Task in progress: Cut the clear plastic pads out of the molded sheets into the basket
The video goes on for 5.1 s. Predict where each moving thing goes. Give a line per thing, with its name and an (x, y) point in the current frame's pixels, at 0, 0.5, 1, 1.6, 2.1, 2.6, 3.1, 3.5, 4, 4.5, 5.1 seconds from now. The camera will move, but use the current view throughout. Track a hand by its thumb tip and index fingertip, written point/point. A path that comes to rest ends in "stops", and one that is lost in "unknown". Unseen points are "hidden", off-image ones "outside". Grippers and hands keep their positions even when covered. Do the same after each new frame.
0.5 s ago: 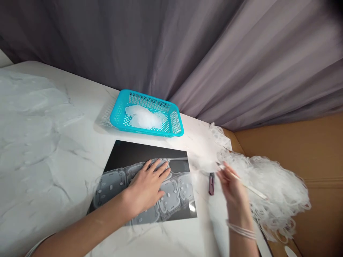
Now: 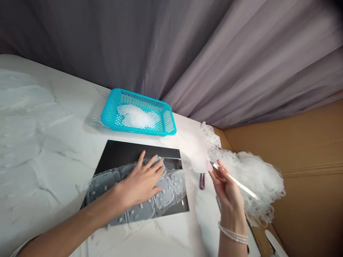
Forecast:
white pen-shaped craft knife: (234, 180) (204, 183) (201, 170) (206, 159) (222, 174) (232, 195) (198, 222) (191, 225) (182, 232) (268, 227) outside
clear molded plastic sheet: (137, 191) (139, 193) (139, 193) (139, 193) (139, 193) (139, 193) (139, 191) (138, 192) (137, 191) (139, 191) (159, 202)
clear plastic pad: (199, 158) (167, 171) (162, 149) (168, 153) (165, 146) (151, 116) hidden hidden hidden hidden hidden
clear plastic pad: (179, 183) (179, 183) (179, 183) (179, 183) (179, 183) (179, 183) (179, 183) (179, 183) (180, 182) (227, 191) (175, 203)
left hand: (162, 182)/(166, 170) (175, 169)/(172, 177) (166, 143)/(165, 148) (162, 141)/(168, 142) (157, 133)/(170, 139) (154, 125)/(158, 115) (165, 203)/(174, 192) (166, 204)/(174, 194) (167, 206)/(173, 192) (163, 203)/(176, 193) (192, 202)/(186, 199)
right hand: (219, 166)/(218, 162) (190, 165)/(187, 174) (192, 158)/(200, 166) (183, 150)/(197, 154) (206, 148)/(201, 160) (218, 174)/(211, 170) (186, 202)/(180, 194) (182, 205)/(180, 192) (178, 200)/(173, 184) (240, 198)/(240, 192) (250, 231)/(208, 213)

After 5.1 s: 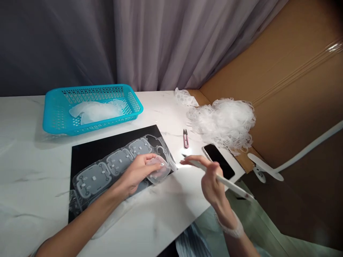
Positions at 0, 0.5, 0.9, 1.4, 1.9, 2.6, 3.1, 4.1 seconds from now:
white pen-shaped craft knife: (217, 177) (195, 162) (193, 161) (179, 173) (203, 168) (171, 153) (170, 155) (164, 184)
clear molded plastic sheet: (119, 176) (119, 176) (119, 176) (119, 176) (119, 176) (121, 172) (120, 166) (118, 171)
clear plastic pad: (158, 170) (155, 160) (150, 156) (150, 145) (128, 135) hidden hidden hidden
left hand: (167, 163)/(165, 163) (159, 151)/(156, 152) (148, 142)/(152, 143) (134, 138)/(150, 141) (123, 126)/(131, 121) (143, 166)/(145, 150) (141, 171)/(143, 160) (138, 173)/(144, 165)
right hand: (207, 161)/(181, 164) (186, 151)/(193, 160) (167, 152)/(184, 156) (161, 158)/(177, 169) (193, 147)/(189, 154) (163, 140)/(160, 133) (156, 150)/(155, 144) (152, 171)/(143, 169)

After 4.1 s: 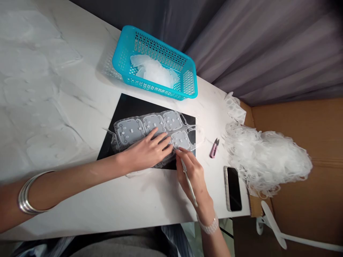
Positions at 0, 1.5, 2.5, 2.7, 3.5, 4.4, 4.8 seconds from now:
white pen-shaped craft knife: (187, 178) (249, 193) (230, 164) (228, 162) (236, 174) (237, 173) (208, 151)
clear molded plastic sheet: (152, 140) (163, 142) stops
clear plastic pad: (181, 141) (177, 145) (178, 142) (179, 144) (201, 138) (160, 75) hidden
left hand: (164, 152)/(171, 147) (186, 144)/(181, 149) (181, 130)/(185, 140) (179, 130)/(184, 142) (178, 121)/(183, 132) (168, 93)/(172, 80) (168, 137)/(175, 126)
right hand: (179, 159)/(172, 151) (258, 179)/(202, 156) (201, 145)/(215, 158) (198, 145)/(215, 156) (208, 147)/(224, 165) (240, 152)/(222, 144) (198, 137)/(195, 131)

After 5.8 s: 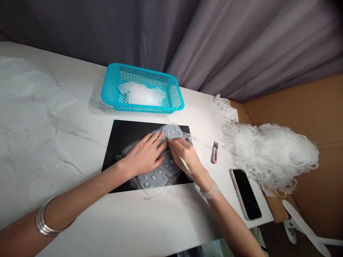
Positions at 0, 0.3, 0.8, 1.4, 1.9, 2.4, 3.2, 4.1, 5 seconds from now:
white pen-shaped craft knife: (181, 157) (176, 157) (252, 137) (214, 148) (200, 144) (214, 141) (217, 164) (186, 199) (171, 209)
clear molded plastic sheet: (154, 158) (155, 160) (158, 161) (168, 166) (162, 160) (166, 163) (166, 163) (161, 158) (159, 157)
clear plastic pad: (172, 132) (172, 132) (214, 126) (167, 143) (160, 127) (165, 131) (163, 129) hidden hidden
left hand: (164, 155)/(166, 141) (163, 155)/(165, 140) (163, 154)/(168, 140) (180, 142)/(178, 143) (169, 119)/(167, 118) (158, 112)/(173, 117) (162, 115)/(173, 120) (158, 183)/(165, 169) (157, 181)/(161, 168)
right hand: (171, 145)/(166, 145) (167, 142)/(160, 137) (233, 124)/(228, 122) (198, 135)/(197, 146) (197, 135)/(203, 140) (186, 136)/(201, 136) (204, 139)/(193, 142) (173, 181)/(168, 174) (166, 175)/(159, 164)

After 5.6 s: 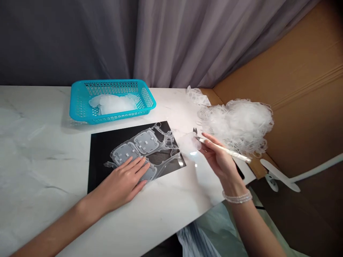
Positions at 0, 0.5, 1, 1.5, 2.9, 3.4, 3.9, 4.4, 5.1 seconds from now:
white pen-shaped craft knife: (223, 149) (217, 175) (206, 167) (197, 159) (210, 170) (185, 157) (161, 164) (160, 176) (166, 155)
clear molded plastic sheet: (142, 153) (148, 154) (149, 155) (149, 156) (149, 156) (149, 155) (149, 158) stops
clear plastic pad: (192, 143) (155, 165) (152, 160) (150, 159) (140, 141) hidden hidden hidden hidden
left hand: (146, 177)/(152, 164) (164, 158)/(163, 157) (157, 154)/(157, 152) (147, 144)/(156, 144) (135, 132)/(142, 129) (143, 151)/(149, 138) (143, 164)/(146, 156) stops
right hand: (206, 138)/(205, 132) (201, 159)/(173, 156) unknown

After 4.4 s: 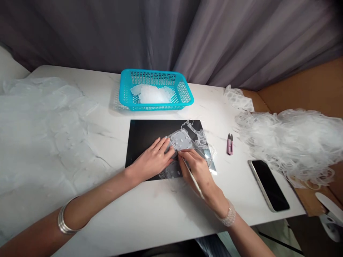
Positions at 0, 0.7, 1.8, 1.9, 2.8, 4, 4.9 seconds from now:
white pen-shaped craft knife: (192, 176) (199, 156) (217, 145) (216, 145) (218, 154) (276, 187) (263, 169)
clear molded plastic sheet: (177, 153) (176, 153) (195, 158) stops
clear plastic pad: (181, 141) (179, 135) (186, 149) (184, 146) (181, 144) (201, 152) (202, 150)
left hand: (173, 158)/(175, 150) (170, 159)/(174, 149) (195, 149)/(191, 153) (191, 146)/(188, 148) (195, 146)/(186, 141) (211, 138)/(204, 136) (196, 136)/(199, 127)
right hand: (180, 155)/(175, 158) (189, 143)/(182, 134) (199, 138)/(212, 144) (201, 139)/(213, 143) (198, 142)/(213, 145) (227, 151)/(252, 171) (225, 146)/(241, 156)

